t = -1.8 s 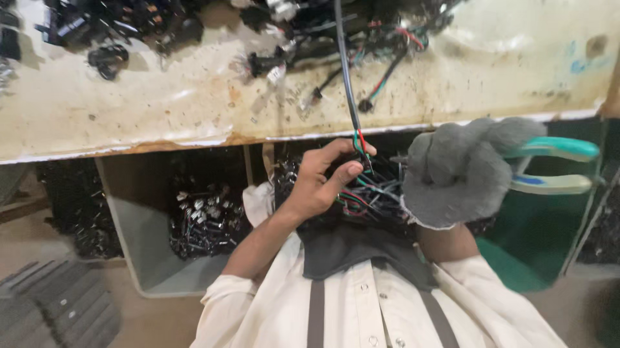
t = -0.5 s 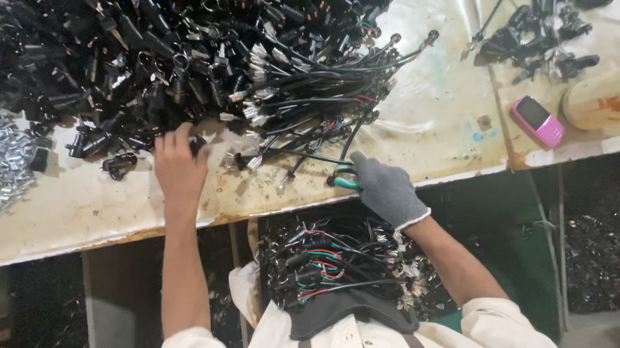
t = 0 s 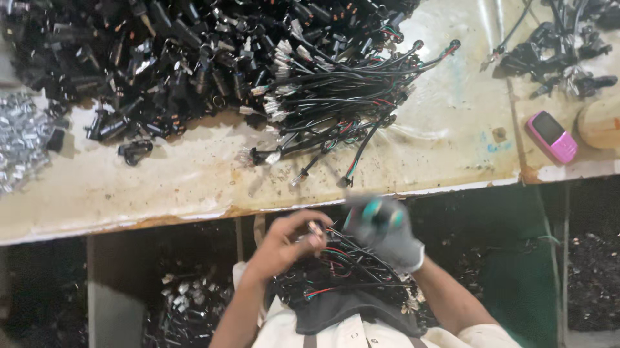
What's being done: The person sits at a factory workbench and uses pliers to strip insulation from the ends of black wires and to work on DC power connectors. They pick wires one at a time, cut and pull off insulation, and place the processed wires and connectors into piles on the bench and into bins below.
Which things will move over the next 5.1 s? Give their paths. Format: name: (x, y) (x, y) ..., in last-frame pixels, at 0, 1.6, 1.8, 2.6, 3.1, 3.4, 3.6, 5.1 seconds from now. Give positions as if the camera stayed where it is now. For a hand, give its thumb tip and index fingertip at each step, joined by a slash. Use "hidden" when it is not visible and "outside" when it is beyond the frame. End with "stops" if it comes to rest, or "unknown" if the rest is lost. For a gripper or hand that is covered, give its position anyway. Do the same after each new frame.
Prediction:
teal-handled pliers: (380, 217) (364, 168) (403, 170) (343, 261) (444, 213) (367, 160) (308, 149) (385, 235)
black cable with colored wires: (325, 179) (369, 281) (369, 281) hidden hidden hidden hidden hidden
black cable with colored wires: hidden (319, 150) (342, 155) (310, 175) (315, 173) (311, 197) (370, 253) hidden
black key switch: hidden hidden hidden (322, 222) (330, 229) (316, 256) (323, 271) hidden
left hand: (318, 235)/(324, 219) (214, 115)/(183, 88) unknown
right hand: (357, 215)/(354, 202) (368, 171)/(362, 155) (385, 167)/(389, 152) (350, 240)/(341, 232) (395, 215)/(389, 224) (328, 170)/(339, 163) (307, 155)/(306, 139) (352, 231)/(350, 217)

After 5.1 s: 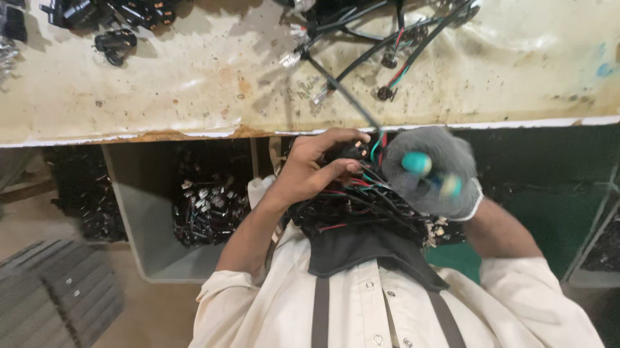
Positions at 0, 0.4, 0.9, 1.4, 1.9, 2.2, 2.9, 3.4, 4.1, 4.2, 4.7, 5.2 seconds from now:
teal-handled pliers: (426, 172) (405, 145) (441, 71) (415, 104) (405, 103) (407, 90) (412, 83) (369, 181) (425, 133) (442, 156) (494, 87) (535, 37)
black cable with colored wires: (344, 92) (329, 91) (324, 104) (391, 214) (391, 214) (391, 214) (391, 214) hidden hidden hidden hidden hidden
black key switch: (351, 151) (344, 155) (333, 182) hidden hidden hidden hidden hidden hidden hidden hidden hidden
black cable with colored wires: hidden hidden hidden hidden (412, 43) (416, 33) (418, 37) (393, 83) (399, 79) (397, 79) (396, 86) (393, 151)
black key switch: hidden hidden hidden hidden hidden hidden (238, 58) (349, 145) (364, 150) (362, 144) (355, 157) (331, 181)
left hand: (355, 167)/(358, 140) (361, 170)/(359, 137) (354, 196)/(358, 143) (327, 160)/(329, 139) (351, 29)/outside (343, 0)/outside (265, 76)/(249, 50) (357, 159)/(366, 134) (372, 159)/(369, 133) (369, 160)/(374, 140) (357, 168)/(366, 138) (341, 209)/(357, 192)
right hand: (385, 162)/(386, 146) (381, 151)/(384, 139) (397, 83)/(404, 80) (398, 94)/(406, 79) (408, 104)/(417, 85) (395, 99)/(411, 75) (407, 90)/(409, 64) (376, 165)/(377, 156) (393, 145)/(399, 138) (414, 144)/(419, 138) (440, 101)/(445, 101) (471, 31)/(478, 13)

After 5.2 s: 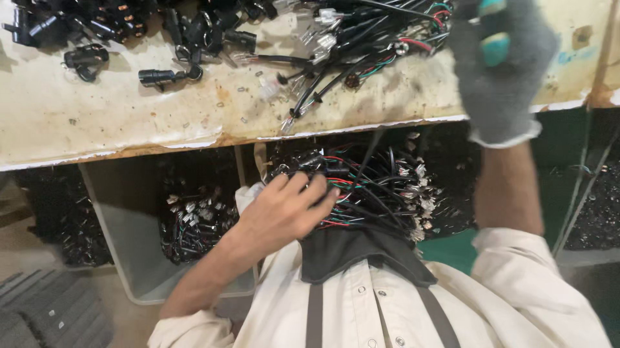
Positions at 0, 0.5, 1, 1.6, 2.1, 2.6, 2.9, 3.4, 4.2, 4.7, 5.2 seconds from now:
teal-handled pliers: (494, 31) (401, 87) (416, 83) (385, 205) (486, 185) (383, 53) (387, 112) (363, 93) (478, 120) (401, 78) (355, 41)
black cable with colored wires: (373, 150) (370, 192) (370, 192) hidden hidden hidden hidden hidden hidden hidden hidden
black cable with colored wires: hidden (351, 68) (351, 69) (326, 106) (299, 137) (377, 187) (374, 188) hidden hidden hidden hidden
black key switch: (240, 41) (240, 41) (254, 56) (335, 164) (334, 180) (314, 187) hidden hidden hidden hidden hidden
black cable with colored wires: hidden hidden hidden hidden hidden hidden (338, 66) (331, 55) (311, 74) (286, 65) (379, 178)
black key switch: hidden hidden hidden hidden hidden hidden (202, 31) (258, 85) (334, 138) (304, 140) (304, 171)
left hand: (326, 211)/(341, 192) (277, 110)/(284, 86) (266, 76)/(268, 48) (331, 165)/(342, 150) (342, 185)/(346, 165) (330, 214)/(330, 178) (239, 49)/(217, 18) (246, 89)/(252, 55) (344, 147)/(346, 126) (287, 131)/(303, 111) (318, 176)/(327, 140)
right hand: (435, 29)/(440, 11) (395, 98)/(412, 83) (414, 83)/(422, 72) (357, 187)/(356, 174) (414, 170)/(410, 171) (398, 64)/(396, 41) (388, 120)/(390, 100) (380, 93)/(380, 67) (401, 122)/(401, 133) (360, 85)/(365, 80) (361, 29)/(366, 9)

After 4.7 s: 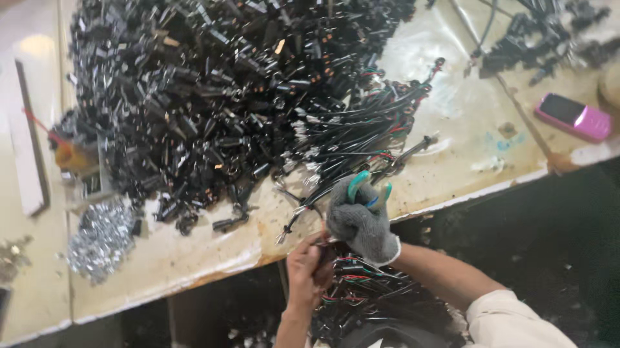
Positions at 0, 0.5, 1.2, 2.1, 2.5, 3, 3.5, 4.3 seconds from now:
teal-handled pliers: (368, 195) (339, 181) (338, 199) (373, 219) (383, 191) (395, 233) (397, 189) (373, 221)
black cable with colored wires: (305, 205) (397, 277) (397, 277) hidden hidden hidden hidden hidden
black key switch: (325, 255) (329, 280) hidden hidden hidden hidden hidden hidden
black key switch: (226, 224) (226, 224) (230, 226) (318, 255) (331, 254) (337, 248) (353, 281) hidden
black cable with colored wires: hidden hidden hidden (328, 202) (328, 201) (305, 221) (390, 241) (422, 295)
black cable with colored wires: hidden hidden hidden hidden hidden (308, 206) (308, 206) (322, 210)
black key switch: hidden hidden hidden hidden hidden hidden (253, 179) (250, 193)
black cable with colored wires: (399, 160) hidden hidden (351, 217) (307, 224) stops
left hand: (309, 250)/(322, 233) (342, 284)/(343, 251) (238, 222)/(221, 211) (326, 258)/(321, 244) (342, 256)/(347, 240) (354, 248)/(353, 235) (369, 295)/(373, 249) (260, 196)/(245, 189)
right hand: (342, 206)/(345, 202) (342, 173)/(340, 163) (351, 185)/(349, 179) (389, 222)/(379, 208) (371, 215)/(362, 195) (374, 231)/(377, 226) (374, 202)/(371, 194) (385, 222)/(375, 206)

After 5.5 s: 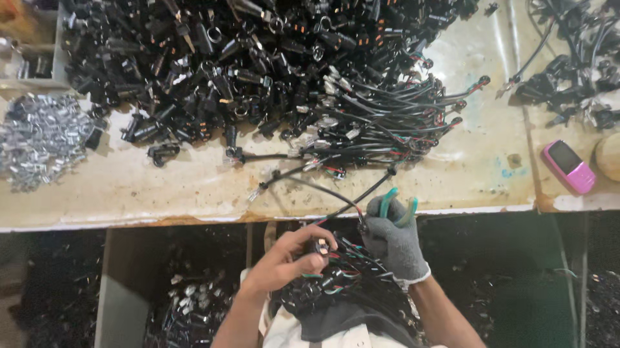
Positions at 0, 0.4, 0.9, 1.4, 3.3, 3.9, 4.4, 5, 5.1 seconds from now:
teal-handled pliers: (397, 210) (347, 270) (373, 215) (380, 218) (365, 219) (367, 283) (380, 259) (390, 239) (385, 288)
black cable with colored wires: (320, 189) (302, 186) (303, 192) (299, 190) (373, 276) hidden hidden hidden hidden
black key switch: (318, 246) (321, 238) (336, 231) (334, 233) (319, 278) hidden hidden hidden hidden
black cable with colored wires: hidden hidden hidden hidden (339, 185) (327, 187) (317, 189) (316, 192) (320, 194)
black key switch: hidden hidden hidden hidden (229, 144) (332, 247) (336, 247) stops
left hand: (322, 251)/(333, 237) (333, 238)/(345, 222) (343, 232)/(349, 232) (340, 231)/(345, 228) (237, 140)/(221, 137) (334, 248)/(340, 233) (343, 249)/(347, 238) (348, 247)/(355, 237) (346, 244)/(357, 240)
right hand: (362, 228)/(366, 219) (349, 250)/(340, 238) (353, 221)/(352, 216) (350, 224)/(353, 218) (380, 225)/(373, 207) (357, 256)/(358, 255) (355, 252)/(354, 247) (357, 248)/(358, 247) (359, 266)/(360, 266)

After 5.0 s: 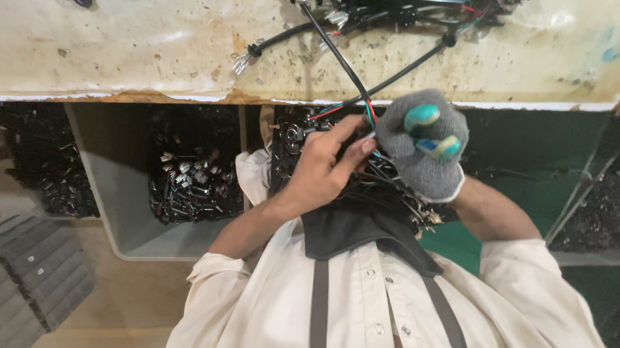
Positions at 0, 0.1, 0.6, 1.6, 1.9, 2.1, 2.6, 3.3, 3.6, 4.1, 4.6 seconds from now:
teal-handled pliers: (426, 132) (404, 189) (418, 141) (492, 74) (379, 83) (360, 55) (359, 76) (467, 83) (406, 81) (400, 92) (379, 171)
black cable with colored wires: (339, 58) (345, 61) (331, 54) (352, 69) (456, 179) (428, 203) (391, 201) (391, 201) (391, 201) (391, 201) hidden
black key switch: (356, 140) (354, 138) (354, 140) (372, 158) (341, 185) (328, 202) (315, 206) (315, 206) (315, 206) (315, 206) hidden
black cable with colored wires: (395, 78) (395, 78) (395, 78) (395, 78) (371, 82) (344, 52) (337, 57) (369, 18) (370, 3) (385, 16) (343, 52)
black key switch: hidden hidden hidden hidden hidden hidden hidden outside outside (363, 122) (349, 133)
left hand: (370, 140)/(379, 127) (367, 136)/(381, 131) (352, 135)/(368, 124) (373, 172)/(380, 134) (340, 196)/(361, 182) (324, 231)/(338, 225) (312, 84)/(319, 59) (286, 9)/outside outside (363, 136)/(370, 109) (364, 146)/(372, 115)
right hand: (379, 140)/(380, 139) (376, 161)/(378, 163) (384, 127)/(389, 114) (403, 100)/(412, 73) (388, 69)/(384, 55) (381, 57)/(381, 35) (379, 66)/(365, 39) (429, 77)/(443, 57) (390, 89)/(405, 70) (408, 100)/(415, 75) (376, 138)/(376, 130)

